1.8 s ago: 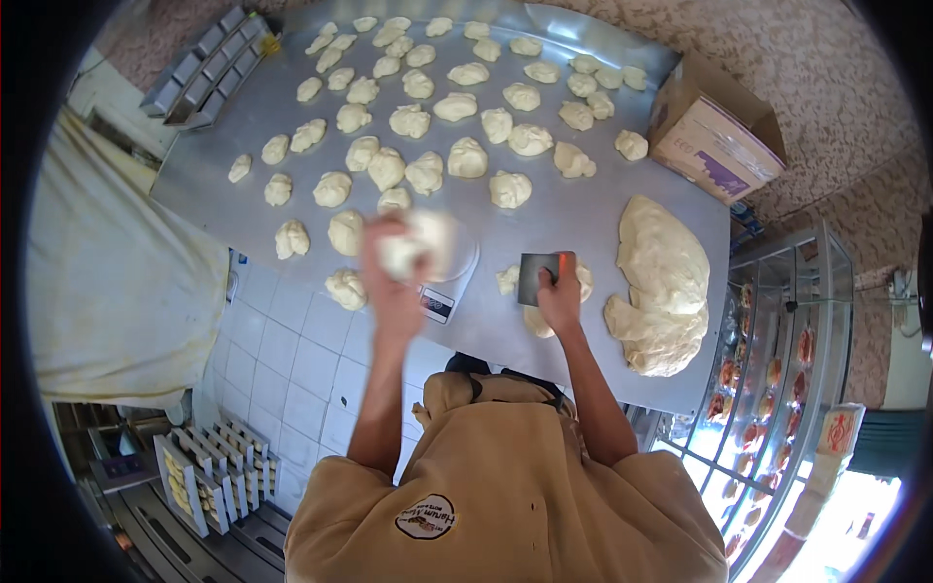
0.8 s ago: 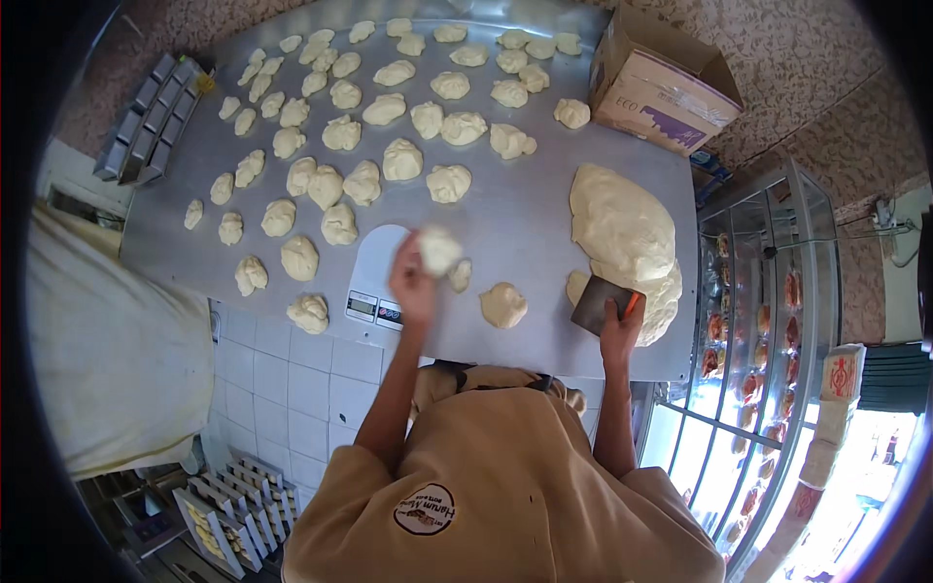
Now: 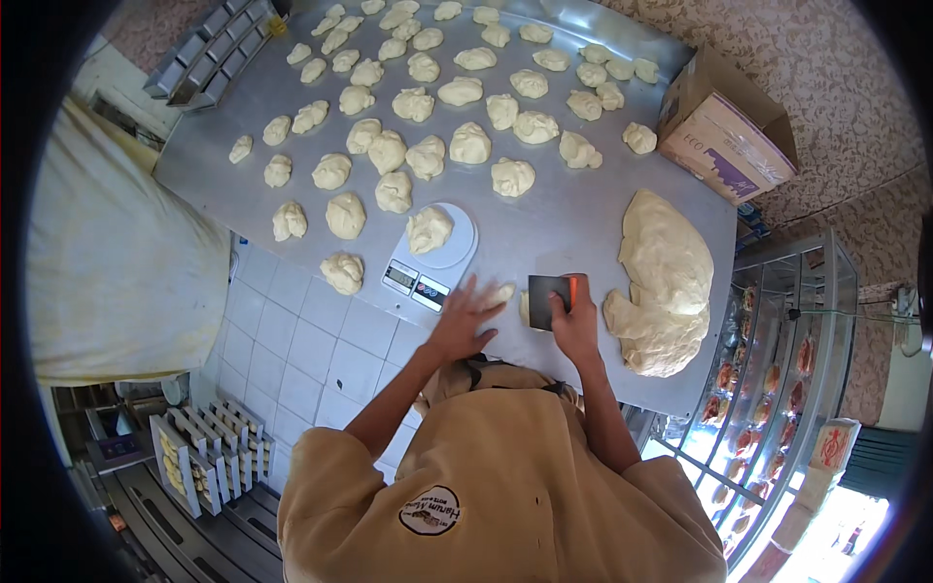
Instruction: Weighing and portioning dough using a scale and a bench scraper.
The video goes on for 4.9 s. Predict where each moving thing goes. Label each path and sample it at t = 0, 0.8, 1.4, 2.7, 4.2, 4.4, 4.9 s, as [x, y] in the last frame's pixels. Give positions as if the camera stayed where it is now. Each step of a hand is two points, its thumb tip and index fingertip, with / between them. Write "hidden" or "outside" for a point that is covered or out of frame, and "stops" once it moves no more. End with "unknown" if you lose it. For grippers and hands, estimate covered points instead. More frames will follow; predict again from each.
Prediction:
metal bench scraper with orange handle: [551, 302] [504, 259] [603, 304] [508, 280] [568, 306] [525, 302] [517, 287]
dough portion: [429, 229] [486, 300] [434, 235] [489, 301] [471, 268] [489, 309] [475, 281]
left hand: [491, 323]/[501, 295] [493, 305]/[487, 282] [515, 309]/[525, 290] [499, 308]/[498, 282] [472, 262]/[475, 245] [492, 310]/[494, 294] [482, 287]/[479, 259]
right hand: [558, 298]/[565, 282] [518, 269]/[523, 254] [612, 301]/[623, 291] [515, 288]/[522, 274] [573, 300]/[582, 288] [531, 300]/[539, 285] [522, 281]/[532, 271]

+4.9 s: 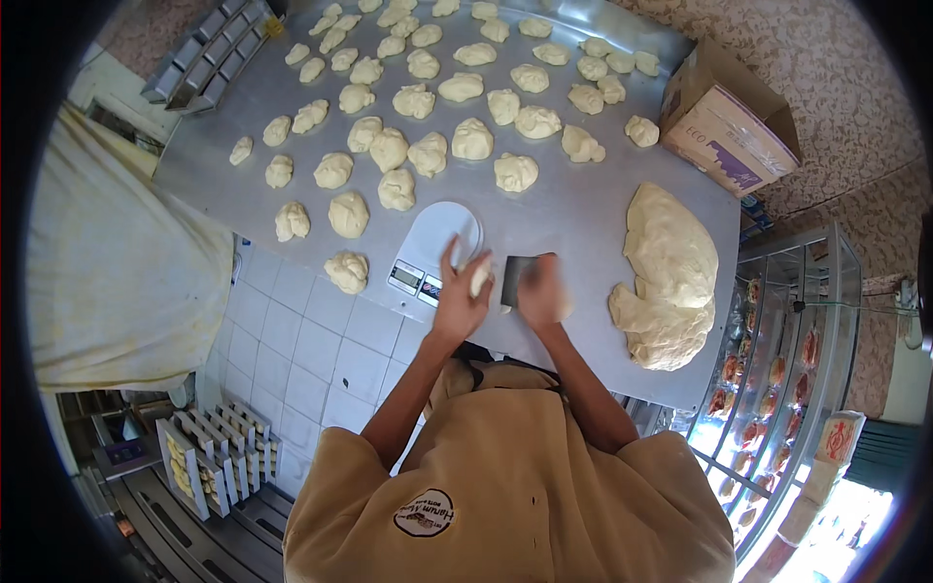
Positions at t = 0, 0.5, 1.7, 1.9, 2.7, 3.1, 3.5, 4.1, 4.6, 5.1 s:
metal bench scraper with orange handle: [522, 281] [605, 298] [614, 305] [630, 313] [635, 287] [627, 326] [632, 314] [572, 311] [514, 265] [583, 302]
dough portion: [480, 277] [432, 240] [242, 111] [259, 106] stops
dough portion: [563, 306] [563, 306] [563, 306] [563, 306] [563, 306] [563, 306] [563, 306] [508, 303] [495, 290] [448, 237]
dough portion: hidden hidden hidden hidden hidden [613, 322] [568, 278] stops
left hand: [486, 283]/[483, 254] [505, 304]/[495, 264] [307, 125]/[288, 116] [514, 248]/[515, 211] [625, 315]/[633, 279] [604, 334]/[613, 300] [556, 303]/[568, 270] [502, 300]/[500, 276] [501, 288]/[496, 263] [505, 312]/[517, 285]
right hand: [527, 276]/[536, 265] [613, 292]/[625, 284] [623, 301]/[633, 292] [637, 307]/[648, 297] [642, 279]/[649, 268] [633, 325]/[643, 316] [642, 311]/[656, 303] [576, 310]/[586, 293] [519, 273]/[528, 258] [587, 298]/[601, 285]

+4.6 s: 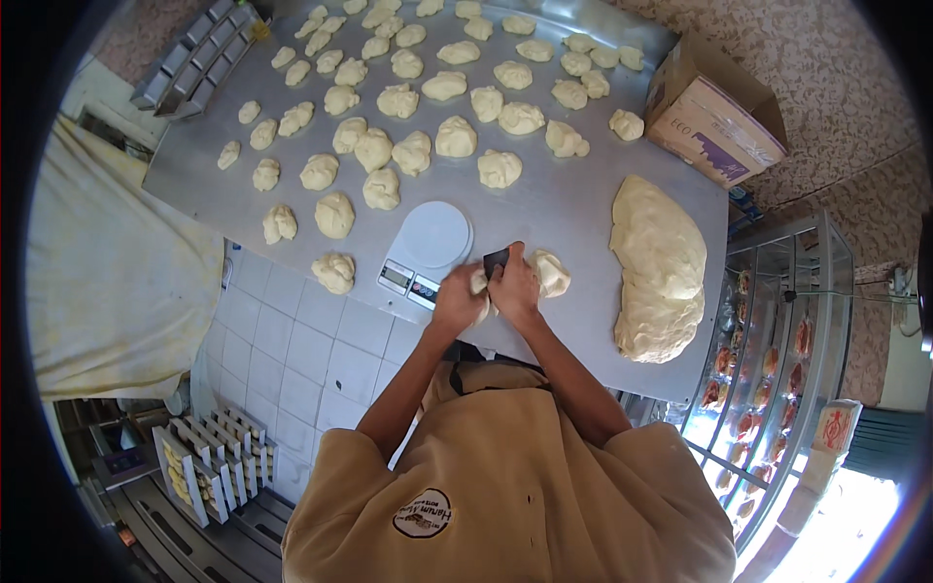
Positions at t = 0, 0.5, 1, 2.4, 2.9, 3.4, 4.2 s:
metal bench scraper with orange handle: [499, 262] [568, 297] [522, 310] [706, 206] [587, 234] [584, 220] [594, 254]
large mass of dough: [660, 268] [660, 268] [660, 268] [652, 273] [641, 289] [649, 279] [649, 279]
dough portion: [480, 287] [432, 236] [440, 241] [542, 180] stops
dough portion: [550, 273] [550, 273] [550, 273] [550, 273] [550, 273] [550, 273] [441, 225]
dough portion: hidden hidden hidden hidden hidden [562, 236] [543, 274]
left hand: [486, 286]/[480, 261] [491, 309]/[502, 283] [442, 249]/[459, 225] [638, 206]/[636, 179] [582, 265]/[581, 233] [570, 260]/[560, 222] [455, 243]/[441, 217]
right hand: [503, 270]/[512, 255] [572, 293]/[586, 280] [525, 308]/[532, 290] [709, 206]/[712, 205] [596, 232]/[589, 220] [589, 226]/[599, 218] [599, 252]/[610, 249]

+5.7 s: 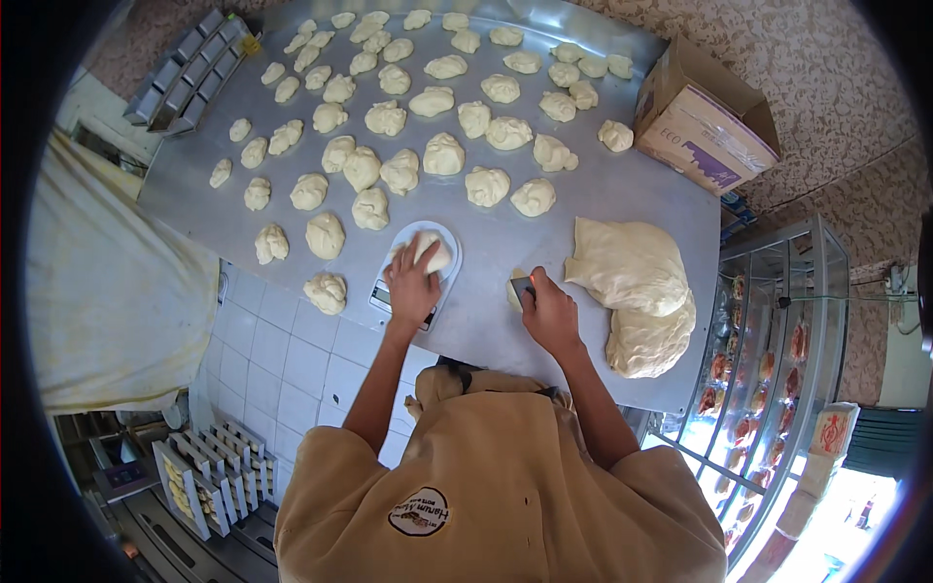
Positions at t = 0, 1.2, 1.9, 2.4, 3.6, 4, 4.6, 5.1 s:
metal bench scraper with orange handle: [525, 290] [508, 308] [578, 303] [614, 223] [634, 181] [651, 215] [577, 285] [524, 282]
dough portion: [430, 252] [444, 263] [618, 163] [637, 161] [633, 156] [644, 190] [653, 196] [653, 196]
dough portion: [516, 289] [516, 289] [516, 289] [516, 289] [431, 240] [419, 250] stops
dough portion: hidden hidden hidden [597, 234] [532, 293] [532, 293] [534, 280] [518, 270]
left hand: [438, 273]/[439, 240] [449, 276]/[454, 240] [635, 209]/[610, 167] [602, 248]/[602, 217] [461, 251]/[441, 223] [442, 273]/[429, 252] [544, 302]/[542, 267] [431, 252]/[418, 218]
right hand: [529, 295]/[537, 283] [513, 308]/[524, 291] [584, 295]/[597, 286] [619, 226]/[629, 214] [642, 175]/[643, 177] [665, 202]/[675, 204] [588, 273]/[597, 271] [533, 276]/[542, 268]

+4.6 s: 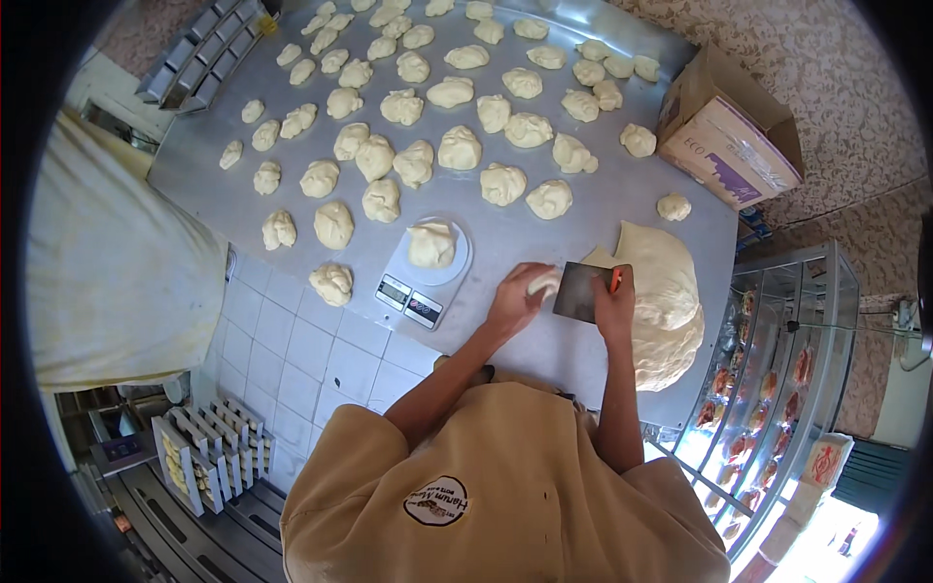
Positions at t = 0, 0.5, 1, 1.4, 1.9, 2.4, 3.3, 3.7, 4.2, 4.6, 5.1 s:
metal bench scraper with orange handle: [588, 291] [534, 285] [538, 275] [500, 299] [587, 278] [608, 231] [617, 291] [526, 311] [490, 274] [550, 301] [523, 320]
dough portion: [430, 243] [424, 241] [488, 281] [477, 332] [432, 254] [439, 245] [439, 245] [474, 307] [471, 297] [432, 261] [432, 261]
dough portion: hidden hidden hidden hidden hidden [593, 257] [561, 323] stops
left hand: [553, 306]/[553, 270] [441, 248]/[430, 213] [495, 302]/[501, 257] [486, 348]/[483, 303] [452, 271]/[420, 258] [588, 281]/[590, 248] [472, 287]/[471, 251] [475, 304]/[472, 289] [481, 303]/[475, 273] [487, 317]/[496, 290] [462, 297]/[479, 281]
right hand: [599, 280]/[609, 279] [544, 280]/[553, 273] [543, 267]/[552, 260] [510, 301]/[509, 291] [597, 263]/[603, 260] [601, 248]/[611, 243] [614, 285]/[626, 278] [529, 309]/[538, 292] [493, 286]/[501, 268] [553, 299]/[566, 287] [527, 320]/[536, 306]

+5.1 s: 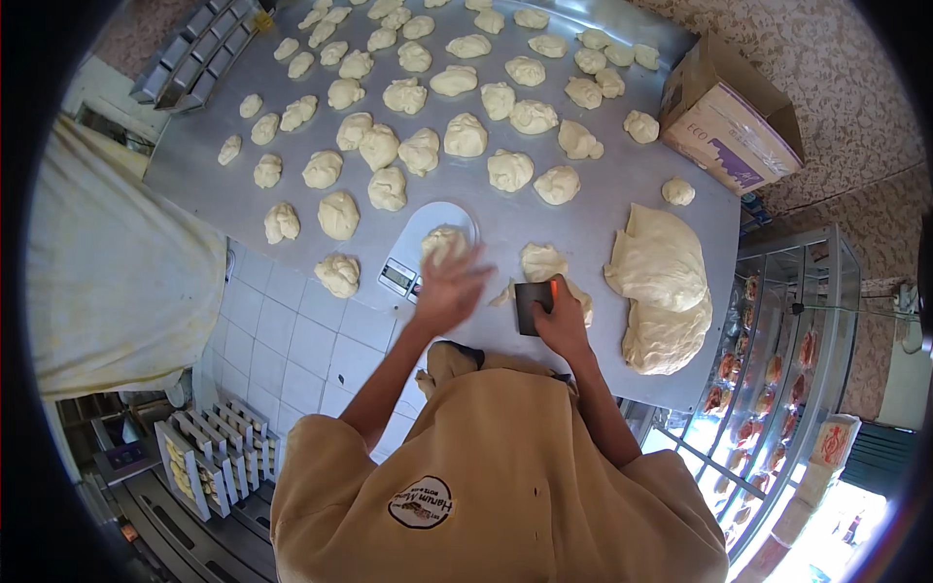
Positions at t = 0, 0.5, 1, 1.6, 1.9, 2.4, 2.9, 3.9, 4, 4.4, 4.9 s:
metal bench scraper with orange handle: [535, 306] [508, 288] [562, 285] [608, 305] [618, 320] [672, 276] [631, 281] [655, 314] [659, 298] [632, 224] [617, 273]
dough portion: [443, 245] [490, 315] [313, 215] [594, 130] [629, 154] stops
dough portion: [542, 262] [542, 262] [542, 262] [542, 262] [543, 272] [444, 242] [439, 249] [469, 247] [438, 234] stops
dough portion: [580, 306] [580, 306] [580, 306] [580, 306] [580, 306] [580, 306] [558, 268] [595, 219] stops
dough portion: hidden hidden hidden hidden hidden hidden hidden hidden hidden [618, 259] [584, 280]
left hand: [472, 285]/[490, 268] [493, 316]/[499, 289] [329, 261]/[251, 219] [621, 145]/[581, 86] [550, 279]/[554, 250] [529, 259]/[510, 216] [562, 306]/[572, 271] [483, 247]/[476, 221] [465, 241]/[445, 213] [625, 268]/[631, 230] [577, 299]/[578, 271]
right hand: [539, 306]/[547, 292] [510, 296]/[515, 281] [562, 283]/[572, 274] [608, 300]/[619, 295] [620, 314]/[631, 307] [669, 277]/[678, 268] [631, 279]/[638, 267] [656, 311]/[664, 302] [661, 298]/[669, 288] [636, 231]/[642, 222] [617, 283]/[627, 276]

